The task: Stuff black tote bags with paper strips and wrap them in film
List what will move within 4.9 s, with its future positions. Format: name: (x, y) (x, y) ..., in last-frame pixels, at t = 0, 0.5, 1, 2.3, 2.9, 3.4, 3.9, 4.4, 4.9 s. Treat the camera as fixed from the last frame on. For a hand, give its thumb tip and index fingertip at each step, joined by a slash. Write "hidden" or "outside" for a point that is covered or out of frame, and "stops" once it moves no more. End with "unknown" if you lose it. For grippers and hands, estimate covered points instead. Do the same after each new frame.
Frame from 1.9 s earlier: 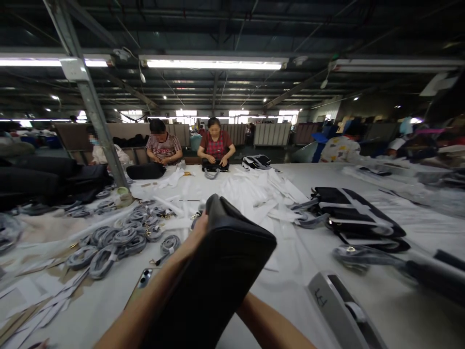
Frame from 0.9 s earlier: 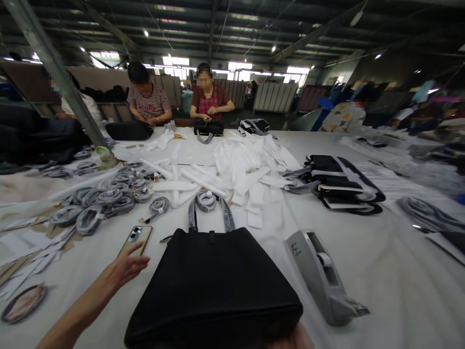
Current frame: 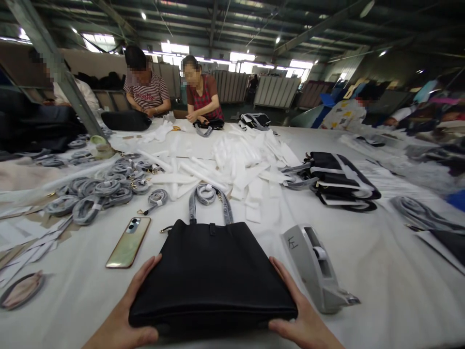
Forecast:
black tote bag: (212, 273) (213, 271) (212, 273) (209, 259) (191, 243) (189, 244) (190, 244) (188, 239) (187, 235)
left hand: (158, 319)/(151, 256) (157, 316)/(160, 276) (174, 264)/(168, 265) (181, 238)/(177, 232) (171, 230)/(174, 228) (175, 233)/(185, 221) (180, 233)/(179, 225) (169, 231)/(177, 214) (174, 232)/(173, 226)
right hand: (274, 314)/(279, 257) (273, 311)/(268, 282) (253, 262)/(260, 268) (226, 268)/(224, 248) (182, 221)/(185, 214) (190, 214)/(191, 218) (193, 214)/(193, 218) (195, 212)/(196, 218) (197, 214)/(197, 220)

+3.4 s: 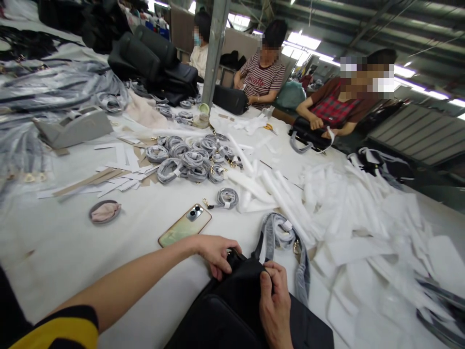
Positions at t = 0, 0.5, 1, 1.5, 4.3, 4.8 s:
black tote bag: (243, 312) (246, 315) (249, 310) (250, 302) hidden hidden
rolled white paper tube: hidden hidden hidden hidden (349, 208) outside
left hand: (232, 277)/(243, 258) (235, 275)/(236, 261) (228, 270)/(242, 246) (234, 277)/(232, 260) unknown
right hand: (265, 272)/(261, 274) (271, 276)/(264, 277) (279, 282)/(271, 285) (280, 286)/(272, 291) (334, 218)/(335, 219) outside

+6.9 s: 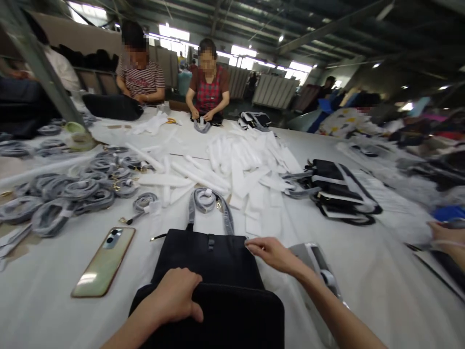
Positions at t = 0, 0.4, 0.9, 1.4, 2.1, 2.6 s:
thin white paper strip: (256, 244) (258, 254) (278, 276) (283, 285) (271, 265) (271, 265)
left hand: (201, 316)/(195, 292) (198, 319)/(198, 297) (194, 322)/(200, 299) unknown
right hand: (252, 250)/(249, 253) (267, 261)/(271, 245) (284, 264)/(286, 270) (290, 280)/(290, 275) (283, 268)/(282, 255) (289, 265)/(290, 247)

